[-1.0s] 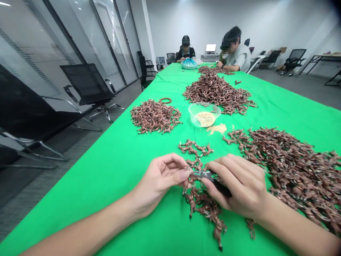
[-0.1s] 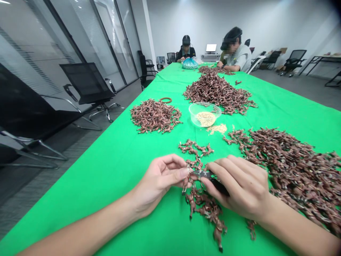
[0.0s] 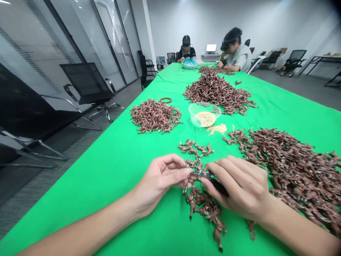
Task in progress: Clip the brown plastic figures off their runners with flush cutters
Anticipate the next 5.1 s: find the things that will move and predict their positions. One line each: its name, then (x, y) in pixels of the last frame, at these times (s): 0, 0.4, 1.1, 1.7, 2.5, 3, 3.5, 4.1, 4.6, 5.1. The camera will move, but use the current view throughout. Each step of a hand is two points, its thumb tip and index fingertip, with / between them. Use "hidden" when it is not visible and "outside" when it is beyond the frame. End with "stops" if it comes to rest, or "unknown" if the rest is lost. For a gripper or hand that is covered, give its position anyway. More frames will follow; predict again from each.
small brown plastic figure: (186, 178) (189, 178) (188, 172) (184, 165) (181, 172) (183, 171) (185, 175) stops
left hand: (193, 172)/(188, 169) (193, 178)/(186, 170) (197, 183)/(191, 170) (189, 171)/(191, 156) (191, 178)/(199, 163) (196, 181)/(199, 161) (199, 189)/(201, 165) (200, 190)/(202, 168) (201, 190)/(202, 164) (200, 190)/(200, 162)
right hand: (202, 180)/(209, 170) (203, 180)/(207, 171) (204, 179)/(206, 171) (206, 175)/(205, 169) (205, 182)/(205, 172) (205, 181)/(205, 173) (203, 185)/(206, 172) (202, 185)/(205, 174) (203, 184)/(201, 178) (200, 182)/(202, 184)

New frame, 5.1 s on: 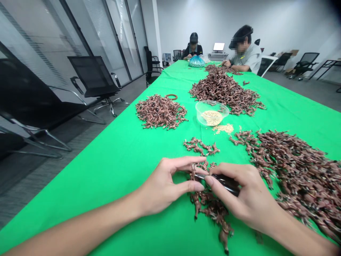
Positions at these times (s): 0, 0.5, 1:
black-handled flush cutters: (220, 182) (222, 177) (228, 176)
small brown plastic figure: (193, 174) (187, 163) (173, 146)
left hand: (208, 189)/(207, 160) (203, 175)/(197, 156) (184, 148)/(182, 142)
right hand: (208, 180)/(209, 183) (212, 176)/(210, 176) (214, 173)/(214, 176)

